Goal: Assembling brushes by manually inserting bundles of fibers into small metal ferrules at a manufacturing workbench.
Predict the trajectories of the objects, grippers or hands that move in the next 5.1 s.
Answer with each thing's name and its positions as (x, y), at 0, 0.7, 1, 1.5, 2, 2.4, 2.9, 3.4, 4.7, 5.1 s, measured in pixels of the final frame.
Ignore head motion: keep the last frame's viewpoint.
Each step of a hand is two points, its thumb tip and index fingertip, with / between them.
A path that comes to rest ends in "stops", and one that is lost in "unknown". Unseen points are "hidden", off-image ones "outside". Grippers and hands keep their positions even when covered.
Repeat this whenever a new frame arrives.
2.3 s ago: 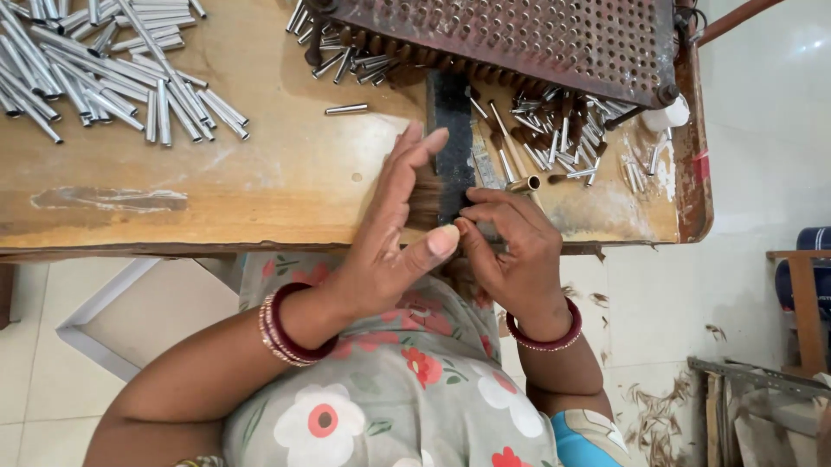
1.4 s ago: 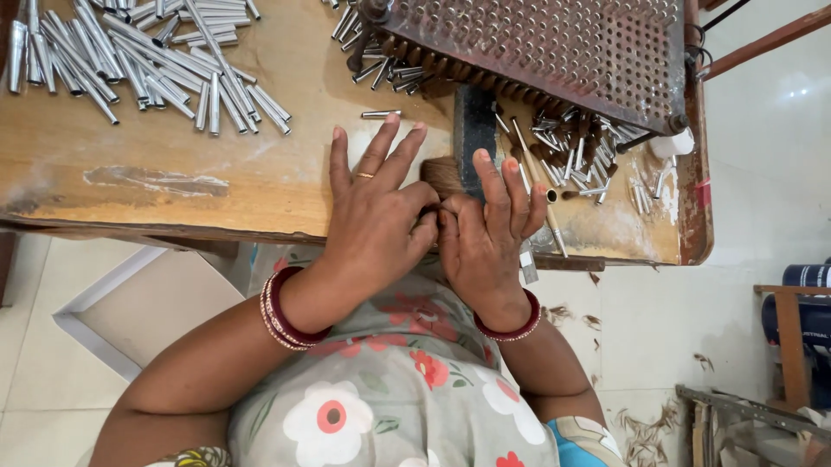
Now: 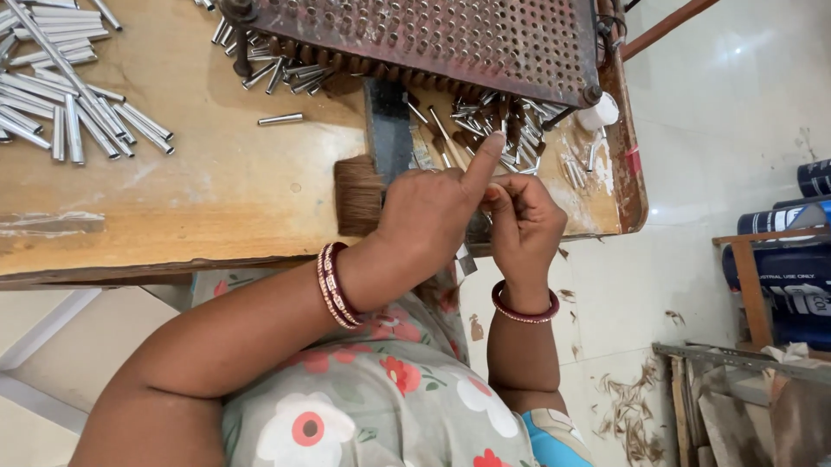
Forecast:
small brown fiber tuft: hidden (478, 186) hidden hidden hidden (475, 185) (474, 240) (458, 251) (468, 254) (467, 258)
left hand: (462, 202)/(488, 132) (427, 185)/(438, 121) (349, 176)/(331, 173) (324, 170)/(306, 167) (327, 172)/(309, 171) (331, 173)/(311, 172) (460, 238)/(456, 251) (453, 244)/(451, 254) (423, 258)/(436, 238) (432, 257)/(437, 237)
right hand: (495, 184)/(493, 184) (455, 238)/(496, 169) (455, 196)/(470, 183) (451, 194)/(473, 188) (450, 193)/(477, 186) (470, 177)/(480, 177) (505, 248)/(494, 241) (451, 253)/(463, 244) (496, 260)/(480, 245) (486, 262)/(480, 247)

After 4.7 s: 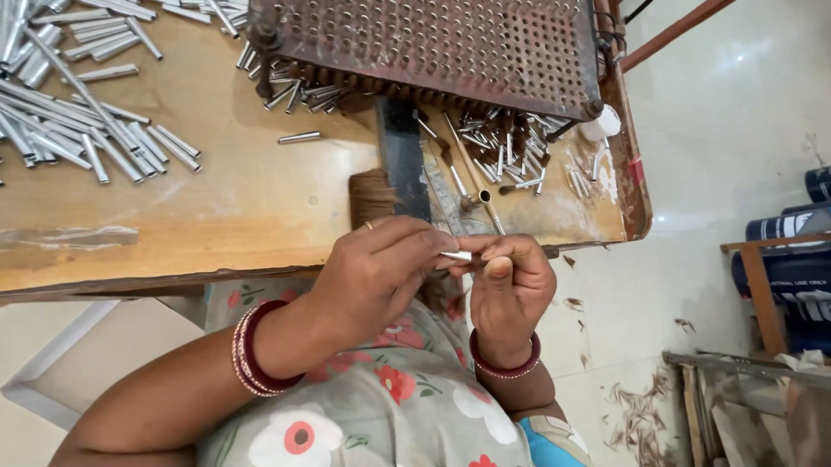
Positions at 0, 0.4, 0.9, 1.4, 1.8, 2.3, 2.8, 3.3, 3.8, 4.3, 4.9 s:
wooden push rod with metal tips: (473, 174) (473, 174) (473, 174) (473, 174) (473, 174) (468, 162) (452, 267) (440, 261) (454, 171) stops
small brown fiber tuft: (478, 261) (477, 265) (471, 263) (463, 262) (470, 276) (431, 248) (393, 221) (355, 194) (423, 269) (426, 263) (429, 257)
small silver ferrule: (456, 257) (462, 260) (453, 267) (437, 259) (454, 273) (384, 221) (359, 194) (377, 212) (433, 277) (432, 288) (432, 274)
left hand: (435, 264)/(447, 245) (443, 263)/(449, 244) (430, 269)/(439, 253) (427, 266)/(427, 249) (427, 279)/(443, 263) (390, 229)/(383, 221) (353, 200)/(360, 186) (376, 218)/(374, 217) (439, 289)/(431, 269) (414, 267)/(411, 270) (436, 293)/(437, 284)
right hand: (504, 268)/(490, 253) (495, 269)/(489, 255) (454, 268)/(473, 250) (470, 320)/(511, 237) (483, 348)/(505, 262) (490, 190)/(491, 177) (483, 286)/(494, 277) (464, 275)/(472, 266) (435, 297)/(443, 266) (437, 304)/(444, 281) (430, 292)/(443, 283)

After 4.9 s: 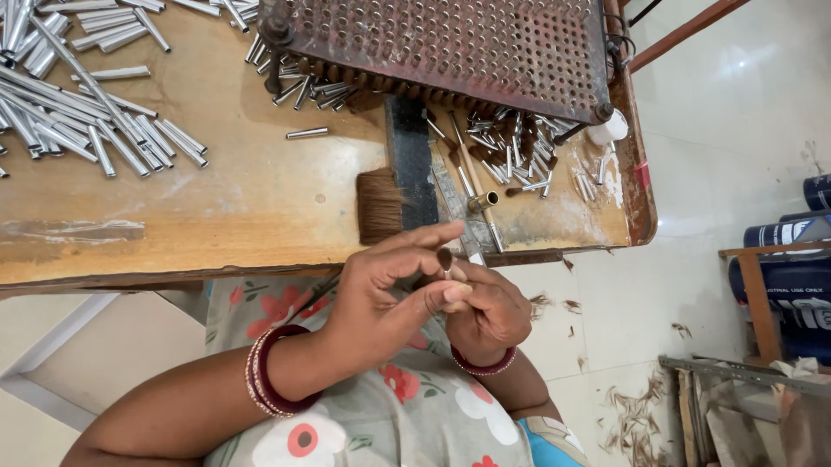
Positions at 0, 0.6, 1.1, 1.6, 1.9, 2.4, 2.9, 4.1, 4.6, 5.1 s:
small brown fiber tuft: (444, 257) (469, 281) (486, 280) (515, 232) (515, 219) (516, 195) hidden hidden hidden hidden
small silver ferrule: (448, 274) (473, 295) (493, 296) (525, 251) (528, 230) (533, 190) (533, 190) hidden hidden hidden
small brown fiber tuft: hidden hidden hidden hidden hidden hidden (405, 231) hidden (502, 202) (498, 204)
left hand: (454, 291)/(454, 283) (473, 311)/(471, 308) (446, 323)/(428, 302) (451, 320)/(417, 316) (345, 256)/(353, 178) (370, 237)/(361, 195) (378, 240)/(375, 235) (482, 216)/(507, 160) (484, 218)/(509, 146) (381, 178)/(370, 178)
right hand: (443, 291)/(456, 282) (469, 315)/(488, 307) (503, 306)/(503, 296) (535, 255)/(541, 245) (436, 244)/(441, 237) (393, 230)/(403, 232) (422, 224)/(427, 223) (511, 204)/(506, 204) (480, 240)/(521, 174) (484, 218)/(510, 190)

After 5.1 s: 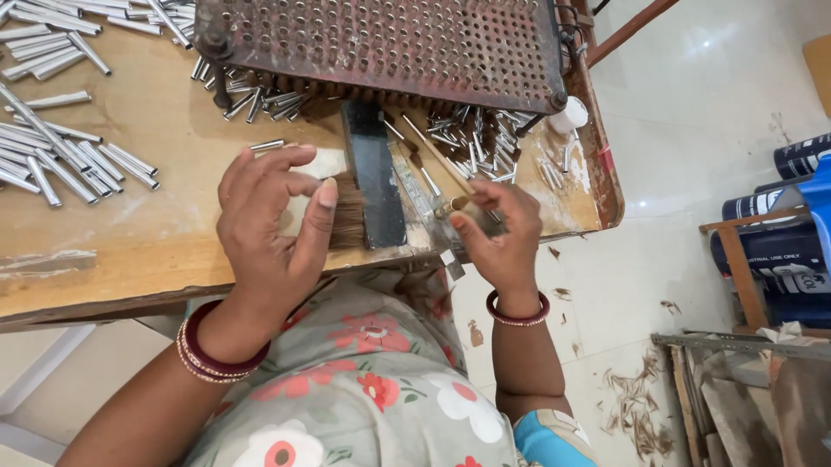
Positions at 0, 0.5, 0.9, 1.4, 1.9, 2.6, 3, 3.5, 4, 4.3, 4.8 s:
small brown fiber tuft: (461, 201) (460, 199) (459, 197) (458, 195) (470, 228) (443, 256) (469, 250) (481, 249) (484, 252) (468, 253) (449, 267)
left hand: (329, 188)/(319, 189) (328, 189)/(311, 187) (316, 184)/(296, 168) (323, 188)/(302, 173) (435, 238)/(432, 208) (434, 250)/(429, 264) (227, 138)/(234, 134) (252, 124)/(258, 133) (249, 112)/(254, 115) (213, 140)/(211, 123) (398, 272)/(408, 251)
right hand: (448, 216)/(471, 185) (436, 206)/(459, 198) (434, 202)/(456, 194) (454, 188)/(465, 188) (503, 230)/(492, 223) (444, 250)/(455, 248) (486, 253)/(490, 240) (496, 249)/(498, 240) (500, 254)/(501, 245) (484, 259)/(489, 246) (473, 267)/(460, 254)

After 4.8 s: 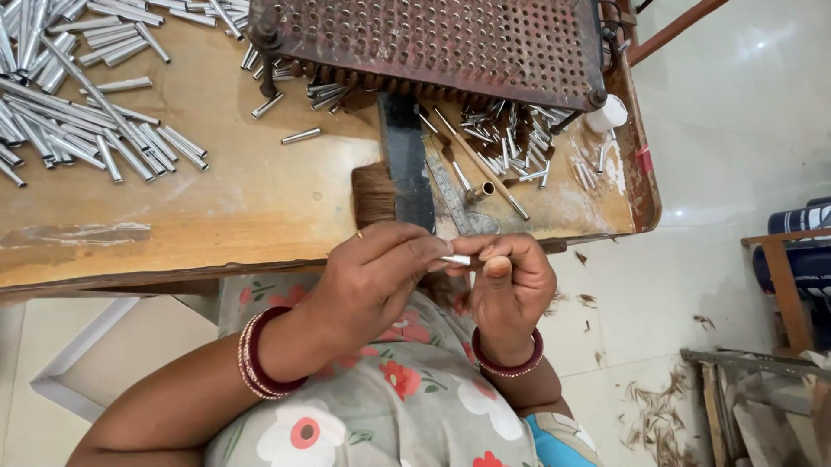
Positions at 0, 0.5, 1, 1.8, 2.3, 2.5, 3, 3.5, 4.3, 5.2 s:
wooden push rod with metal tips: (480, 162) (480, 162) (480, 162) (480, 162) (472, 156) (496, 153) (439, 266) (489, 195) (463, 168) (463, 168)
small brown fiber tuft: (476, 263) (470, 267) (475, 264) (455, 272) hidden hidden hidden (349, 201) hidden (435, 265)
small silver ferrule: (456, 259) (454, 264) (445, 261) (438, 268) (387, 228) (363, 212) (362, 203) (372, 214) (436, 290) (440, 280)
left hand: (427, 265)/(439, 245) (430, 267)/(438, 249) (415, 266)/(428, 248) (436, 278)/(436, 257) (392, 238)/(389, 231) (365, 223)/(364, 211) (354, 210)/(360, 196) (373, 222)/(371, 220) (416, 272)/(423, 269) (435, 293)/(431, 292)
right hand: (501, 265)/(488, 252) (479, 271)/(481, 261) (460, 313)/(488, 237) (458, 290)/(465, 266) (491, 183)/(502, 180) (523, 187)/(528, 185) (477, 289)/(486, 279) (516, 222)/(524, 212) (431, 295)/(441, 278) (433, 320)/(445, 311)

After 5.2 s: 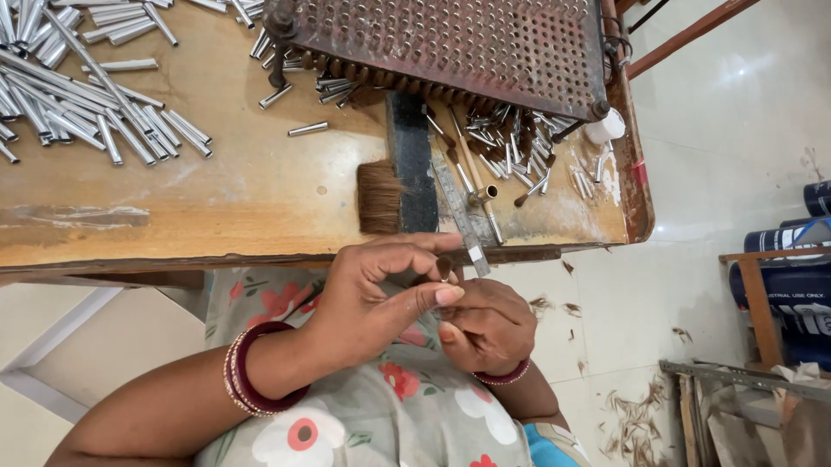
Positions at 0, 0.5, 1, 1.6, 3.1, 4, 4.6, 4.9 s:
small brown fiber tuft: (444, 267) (494, 272) (482, 278) (519, 205) stops
small silver ferrule: (448, 282) (499, 290) (487, 295) (535, 191) stops
small brown fiber tuft: hidden hidden hidden hidden hidden (434, 247) (470, 251) (462, 244)
left hand: (447, 294)/(442, 293) (451, 333)/(444, 305) (439, 321)/(428, 298) (379, 252)/(388, 185) (376, 235)/(372, 202) (424, 242)/(413, 248) (459, 245)/(449, 250) (455, 237)/(446, 246)
right hand: (440, 321)/(452, 313) (500, 297)/(509, 289) (494, 301)/(496, 293) (456, 226)/(462, 207) (389, 218)/(396, 214) (435, 252)/(444, 237) (462, 273)/(473, 231) (498, 249)/(499, 244)

